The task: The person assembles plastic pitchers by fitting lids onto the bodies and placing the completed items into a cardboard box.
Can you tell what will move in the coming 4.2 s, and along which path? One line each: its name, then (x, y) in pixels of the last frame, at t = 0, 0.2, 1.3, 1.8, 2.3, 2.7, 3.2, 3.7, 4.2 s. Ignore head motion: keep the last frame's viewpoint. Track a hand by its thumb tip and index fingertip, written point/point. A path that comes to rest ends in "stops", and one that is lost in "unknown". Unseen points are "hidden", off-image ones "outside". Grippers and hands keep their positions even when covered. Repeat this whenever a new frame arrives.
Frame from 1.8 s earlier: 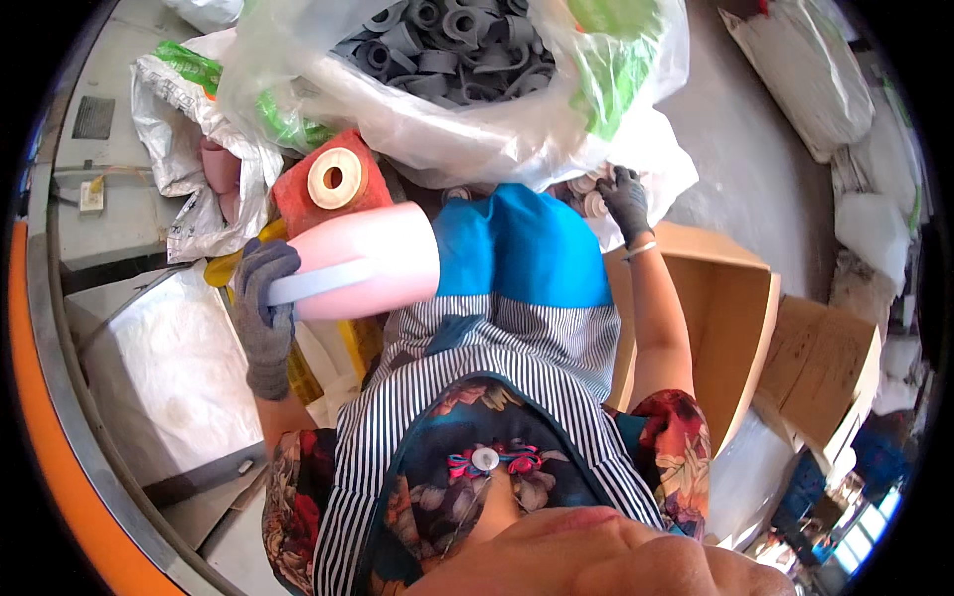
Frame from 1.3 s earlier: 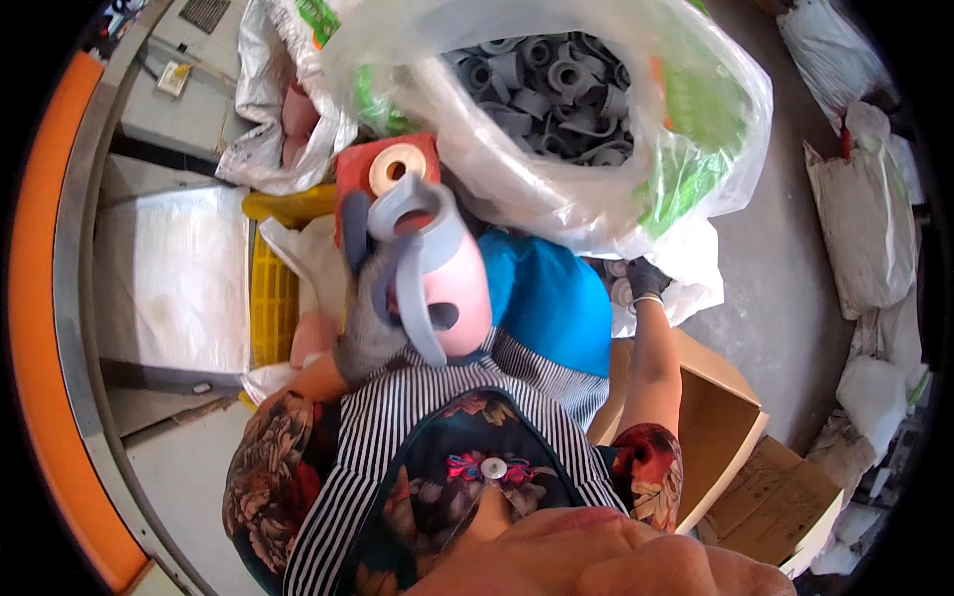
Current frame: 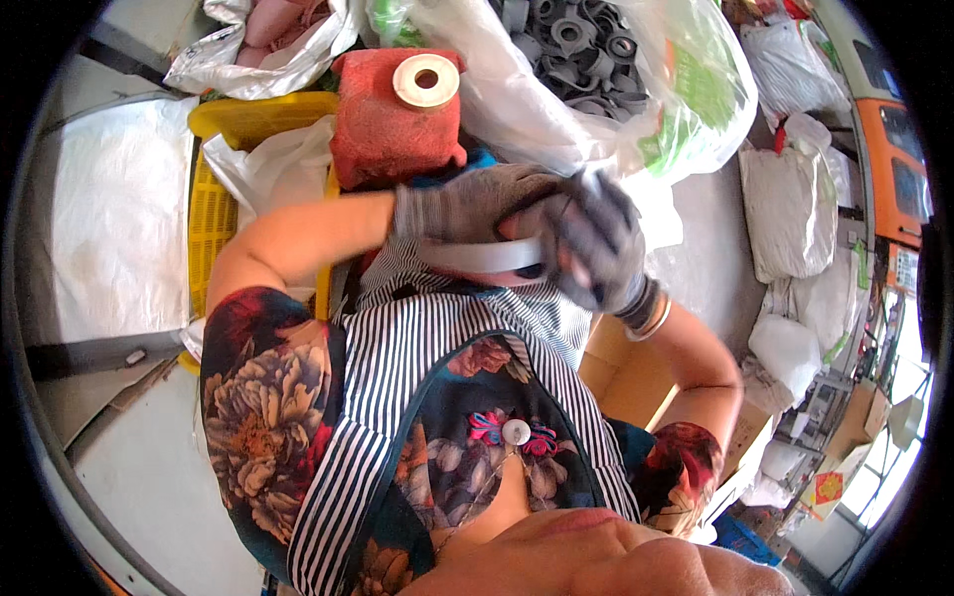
pink pitcher with grey handle: (492, 246) (531, 247) (545, 295) (637, 355) (602, 337) stops
round pink pitcher lid: hidden (621, 244) (603, 279) (674, 370) (640, 343) (616, 325) stops
pink pitcher body: (258, 265) (258, 265) (258, 265) (258, 265) (258, 265) (250, 261) (212, 164) (462, 188) (458, 190)
pink plastic sprue: hidden hidden hidden hidden hidden hidden (312, 108) (474, 179) (481, 168)
left hand: (538, 260)/(576, 194) (573, 262)/(602, 207) (579, 290)/(598, 276) (372, 75)/(376, 58) (251, 225)/(252, 231) (262, 263)/(244, 268) (250, 188)/(244, 169) (445, 258)/(471, 222) (493, 226)/(485, 207)
right hand: (554, 262)/(550, 223) (595, 262)/(634, 195) (588, 281)/(605, 227) (675, 339)/(674, 345) (600, 319)/(607, 306) (644, 307)/(648, 298) (539, 202)/(567, 161) (463, 244)/(530, 161) (452, 245)/(516, 168)

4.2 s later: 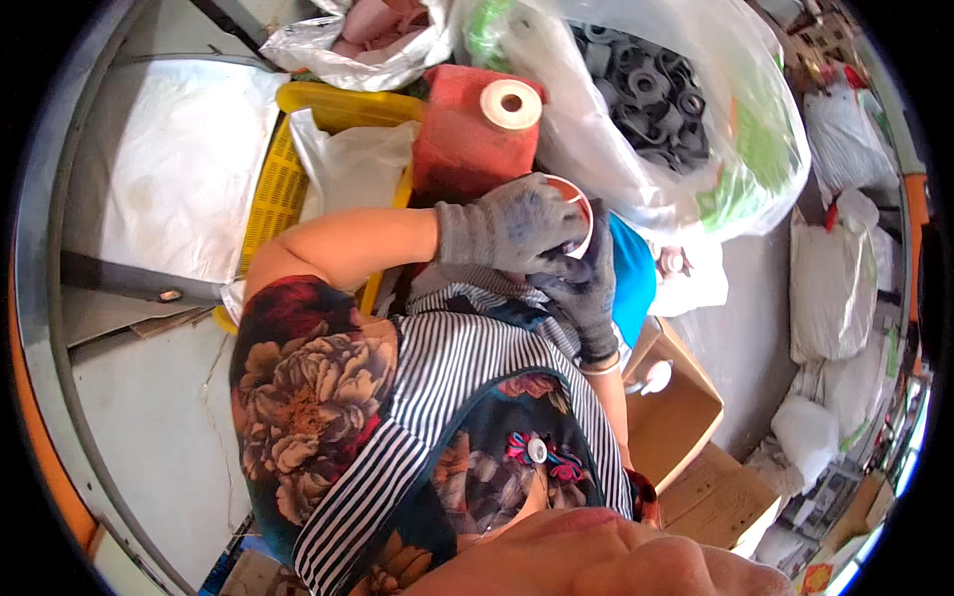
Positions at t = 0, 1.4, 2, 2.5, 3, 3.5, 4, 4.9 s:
pink pitcher body: (552, 221) (561, 236) (575, 243) (567, 259) (579, 254) (576, 257) (574, 263) (578, 298)
grey pitcher top with handle: hidden hidden hidden hidden hidden hidden (656, 109) (693, 106)
left hand: (576, 261)/(569, 242) (543, 205)/(561, 207) (570, 214)/(590, 199) (569, 224)/(587, 204) (576, 227)/(593, 212) (570, 227)/(588, 216) (564, 220)/(584, 207) (561, 238)/(581, 223)
right hand: (529, 274)/(599, 208) (651, 154)/(652, 149) (684, 138)/(682, 132) (616, 166)/(633, 170) (650, 114)/(647, 104) (569, 126)/(582, 117) (661, 85)/(648, 83) (709, 84)/(681, 69)

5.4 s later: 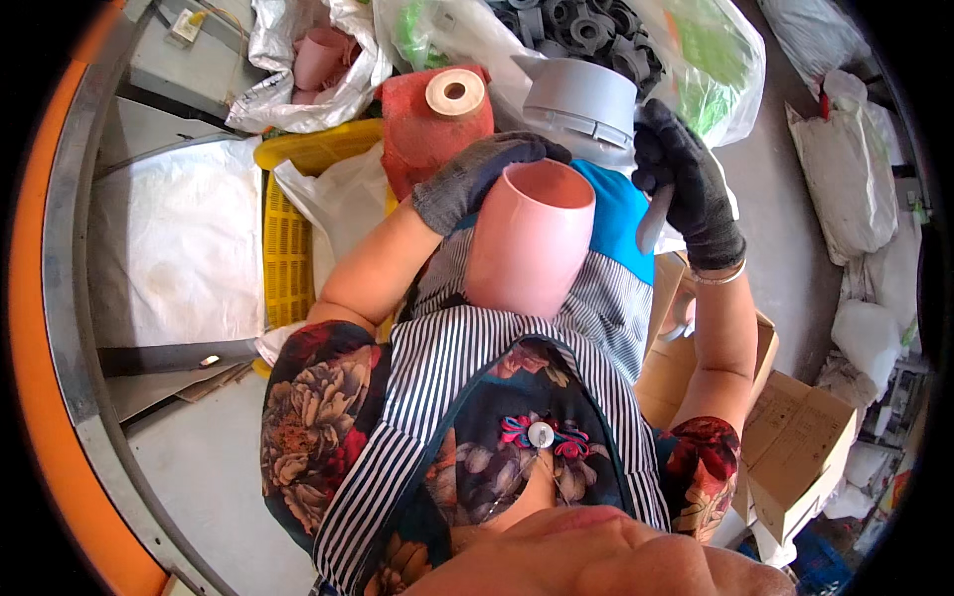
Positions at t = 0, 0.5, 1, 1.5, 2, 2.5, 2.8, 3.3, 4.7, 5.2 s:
pink pitcher body: (529, 241) (531, 246) (533, 254) (531, 264) (419, 145) (424, 111) (423, 108) (404, 135) (452, 219) (462, 207)
grey pitcher top with handle: (584, 107) (566, 151) (566, 168) (556, 181) (373, 86) (417, 51) (406, 46) (345, 147) (403, 202) (417, 188)
cream ring-shaped tapping block: (455, 92) (455, 92) (455, 92) (455, 92) (437, 66) (413, 31) (395, 6) (495, 82) (465, 109) (465, 109)
left hand: (532, 167)/(555, 153) (520, 135)/(544, 133) (535, 189)/(562, 154) (555, 209)/(562, 170) (421, 165)/(379, 83) (455, 101)/(409, 33) (374, 60)/(369, 22) (377, 142)/(367, 118) (422, 205)/(414, 181) (439, 192)/(433, 168)
right hand: (661, 119)/(637, 122) (628, 163)/(610, 166) (620, 183)/(613, 174) (615, 202)/(607, 191) (471, 113)/(472, 92) outside (394, 50)/(384, 15) (486, 116)/(484, 84) (504, 171)/(489, 164) (497, 180)/(486, 169)

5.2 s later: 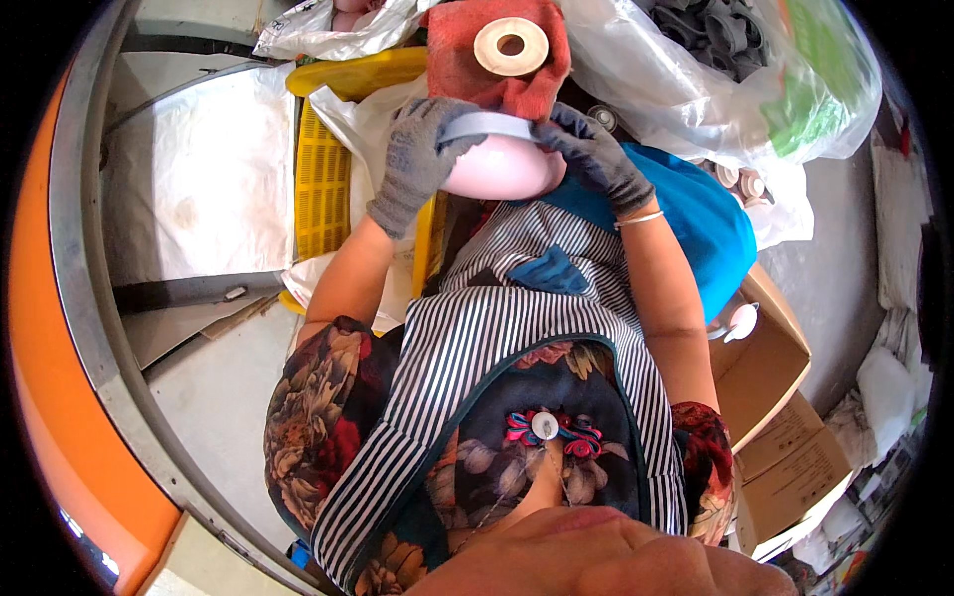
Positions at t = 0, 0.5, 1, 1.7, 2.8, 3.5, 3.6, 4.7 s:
pink pitcher body: (501, 158) (497, 153) (492, 160) (579, 162) (683, 235) (584, 277) (585, 275) (639, 290)
grey pitcher top with handle: (447, 134) (438, 128) (436, 137) (444, 140) (729, 172) (621, 301) (623, 300) (718, 290)
round pink pitcher lid: hidden hidden hidden hidden (775, 232) (647, 356) (650, 355) (757, 328)
left hand: (475, 139)/(469, 111) (470, 130)/(459, 107) (458, 140)/(442, 116) (473, 144)/(478, 121) (606, 177)/(631, 95) (594, 252)/(646, 225) (597, 257)/(642, 226) (690, 249)/(745, 215)
right hand: (545, 131)/(534, 116) (548, 142)/(537, 128) (550, 134)/(537, 119) (759, 207)/(763, 194) (766, 237)/(778, 207) (627, 393)/(630, 313) (628, 387)/(622, 322) (732, 332)/(799, 267)

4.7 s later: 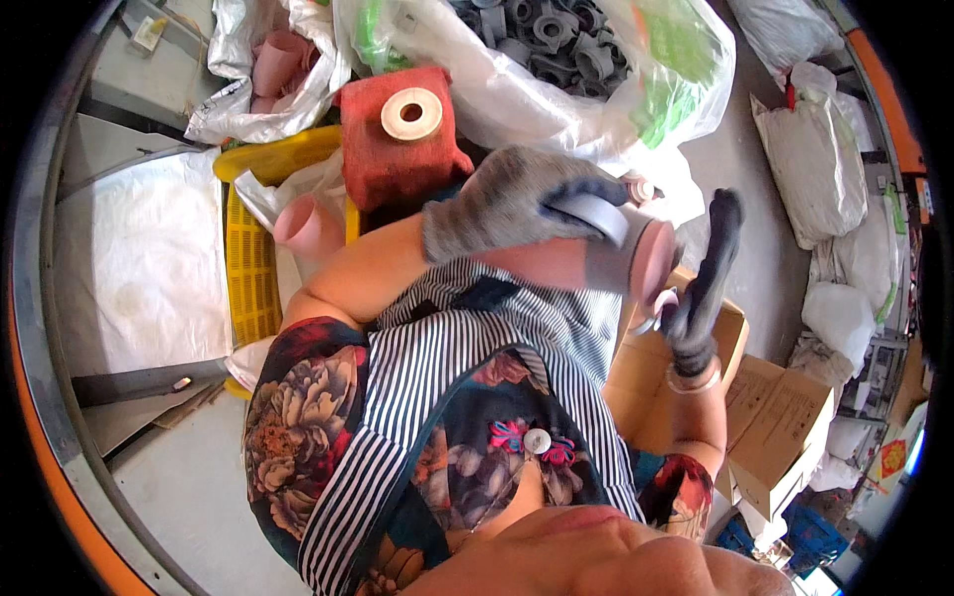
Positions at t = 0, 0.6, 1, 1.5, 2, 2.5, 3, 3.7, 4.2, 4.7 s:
pink pitcher with grey handle: (657, 310) (657, 310) (657, 310) (657, 310) (657, 310) (658, 296) (656, 289) (648, 301) stops
pink pitcher body: (540, 253) (485, 279) (706, 261) (662, 333) (670, 313) (676, 316) (676, 316) (665, 318) (688, 314) (682, 335)
grey pitcher top with handle: (613, 250) (581, 268) (760, 304) (681, 341) (677, 312) (682, 322) (682, 322) (680, 323) (685, 328) (693, 350)
round pink pitcher lid: (653, 262) (622, 283) (782, 317) (717, 319) (689, 320) (689, 332) (689, 332) (687, 330) (688, 333) (702, 356)
left hand: (585, 237)/(621, 193) (592, 227)/(619, 183) (644, 240)/(680, 172) (381, 114)/(383, 96) (318, 144)/(316, 127) (355, 144)/(350, 123) (392, 167)/(396, 148) (385, 177)/(389, 156) (398, 172)/(403, 151) (392, 174)/(395, 153)
right hand: (645, 292)/(685, 219) (608, 304)/(617, 244) (785, 300)/(785, 283) (698, 322)/(701, 334) (677, 309)/(692, 314) (648, 315)/(683, 311) (632, 277)/(658, 307) (673, 296)/(688, 298) (659, 330)/(659, 335) (676, 354)/(660, 360)

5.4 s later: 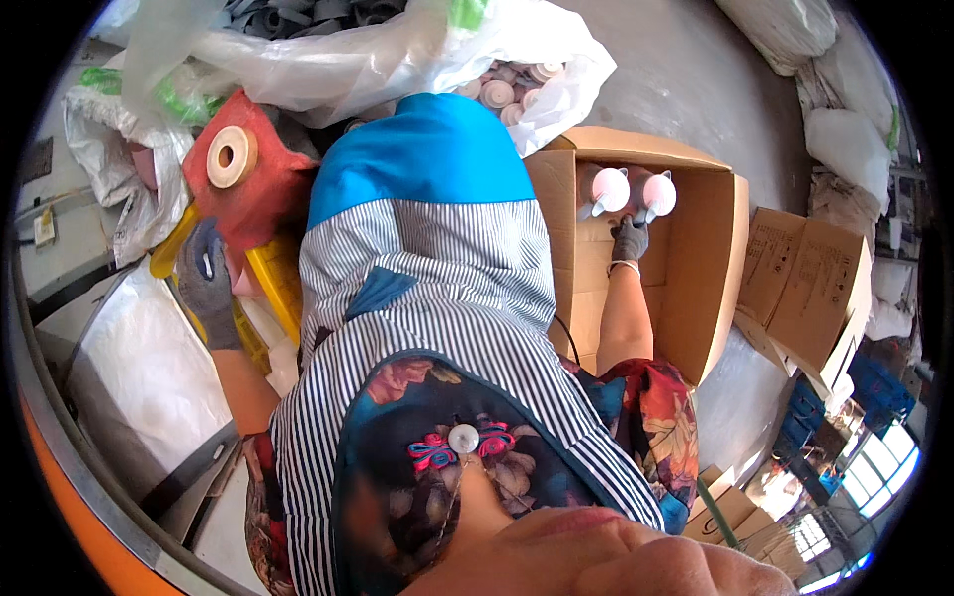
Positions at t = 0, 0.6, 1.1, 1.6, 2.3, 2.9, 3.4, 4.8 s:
pink pitcher body: (644, 189) (617, 235) (617, 235) (617, 235) (617, 235) (617, 235) (617, 235) hidden
grey pitcher top with handle: (651, 198) (640, 227) (640, 227) (640, 227) (640, 227) (640, 227) (640, 227) hidden
round pink pitcher lid: (659, 195) (649, 218) (649, 218) (649, 218) (649, 218) (649, 218) (649, 218) hidden
pink pitcher body: (243, 276) (243, 276) (224, 260) (310, 173) (364, 148) (390, 173) (364, 181) (334, 224)
left hand: (215, 243)/(206, 227) (240, 290)/(237, 291) (214, 280)/(211, 269) (266, 232)/(249, 201) (388, 182)/(369, 150) (118, 177)/(119, 162) (228, 156)/(227, 112) (275, 170)/(318, 131)
right hand: (626, 212)/(627, 216) (667, 226)/(667, 221) (699, 134)/(713, 123) (337, 255)/(325, 107) (363, 226)/(385, 140) (389, 240)/(436, 129) (388, 239)/(393, 112) (361, 60)/(338, 47)

